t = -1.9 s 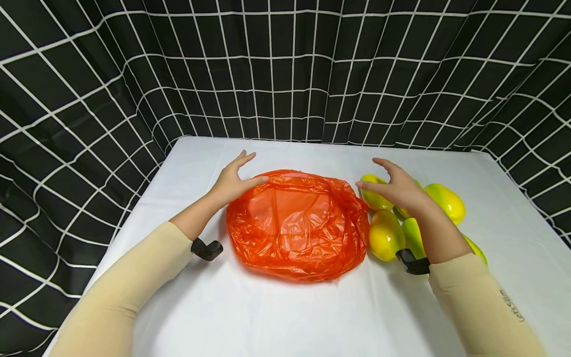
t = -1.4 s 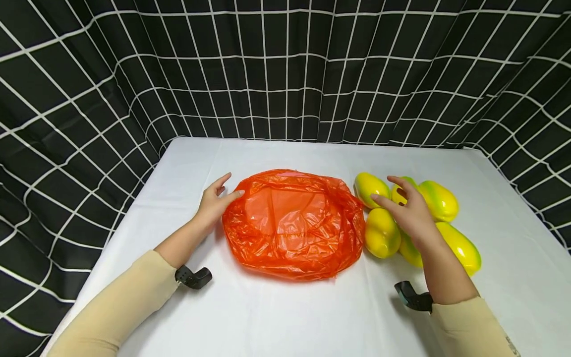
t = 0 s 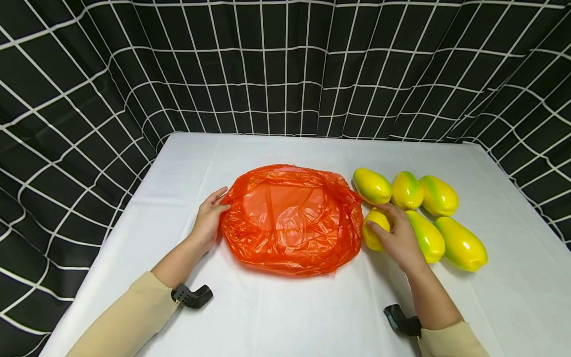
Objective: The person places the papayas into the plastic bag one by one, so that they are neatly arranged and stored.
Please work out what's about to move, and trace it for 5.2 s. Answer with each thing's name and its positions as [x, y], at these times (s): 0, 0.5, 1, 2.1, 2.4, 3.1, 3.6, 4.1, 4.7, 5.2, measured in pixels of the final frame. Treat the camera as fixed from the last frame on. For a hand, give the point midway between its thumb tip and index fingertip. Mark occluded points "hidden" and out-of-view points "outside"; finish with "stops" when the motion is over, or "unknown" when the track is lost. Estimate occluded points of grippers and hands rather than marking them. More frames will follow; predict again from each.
yellow-green papaya: [376, 229] [376, 229] [379, 221] [306, 173] [277, 175] [249, 192] [246, 194] stops
right hand: [378, 213] [381, 213] [387, 206] [307, 157] [278, 160] [247, 179] [244, 184] stops

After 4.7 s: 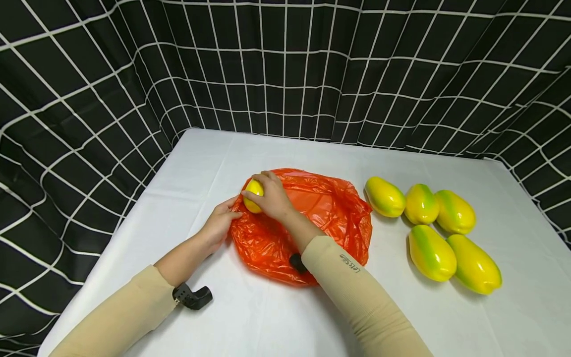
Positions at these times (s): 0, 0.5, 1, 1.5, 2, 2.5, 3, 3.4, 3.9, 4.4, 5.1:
yellow-green papaya: [254, 195] [256, 196] [269, 197] stops
yellow-green papaya: [385, 196] [385, 196] [385, 196] [385, 196] [385, 196] [385, 196] [379, 193] [378, 192] [381, 191] [382, 175] [317, 176]
right hand: [253, 185] [253, 184] [269, 166] [318, 154] [392, 147] [401, 168] [389, 178] [391, 182] [396, 183] [396, 165] [327, 165]

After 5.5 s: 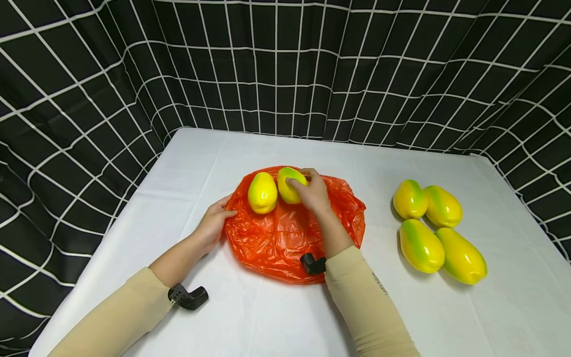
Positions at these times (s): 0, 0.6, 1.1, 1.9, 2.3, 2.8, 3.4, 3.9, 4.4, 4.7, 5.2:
right hand: [300, 175] [289, 180] [290, 180] [295, 177] [319, 171] [375, 174] [438, 203] [449, 228] [431, 232] stops

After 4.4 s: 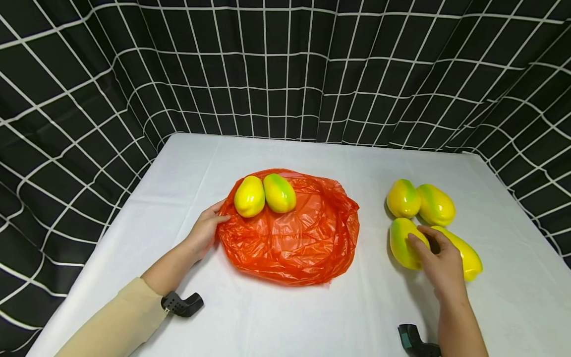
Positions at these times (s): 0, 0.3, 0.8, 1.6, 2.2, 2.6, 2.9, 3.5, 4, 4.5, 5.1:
yellow-green papaya: [409, 243] [405, 242] [402, 241] [362, 200] [318, 182] [308, 184] [306, 186] [303, 191] stops
right hand: [423, 231] [422, 231] [421, 230] [380, 187] [330, 170] [319, 172] [316, 174] [312, 181] [311, 181] [312, 179] [336, 169]

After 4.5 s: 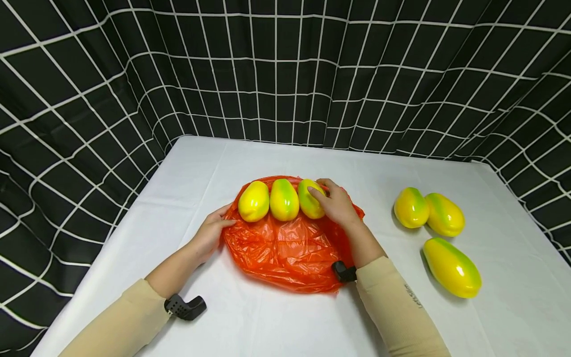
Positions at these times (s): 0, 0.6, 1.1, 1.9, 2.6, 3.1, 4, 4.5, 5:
yellow-green papaya: [411, 207] [411, 207] [411, 207] [406, 208] [400, 205] [398, 206] [364, 193] [326, 197] [267, 221]
right hand: [319, 185] [344, 175] [387, 168] [417, 186] [413, 191] [414, 192] [383, 178] [342, 181] [280, 203]

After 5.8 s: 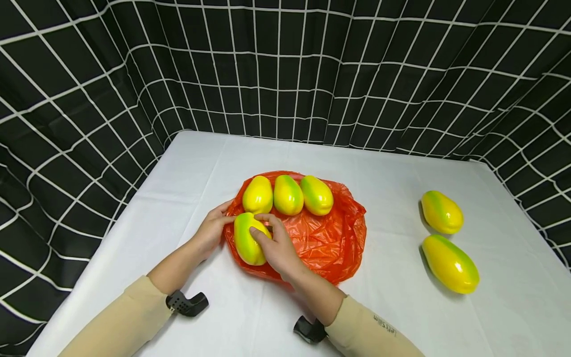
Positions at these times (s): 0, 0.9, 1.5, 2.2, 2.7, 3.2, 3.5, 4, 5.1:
right hand: [257, 223] [260, 225] [262, 226] [281, 212] [337, 205] [421, 202] [457, 214] [467, 234] [463, 243]

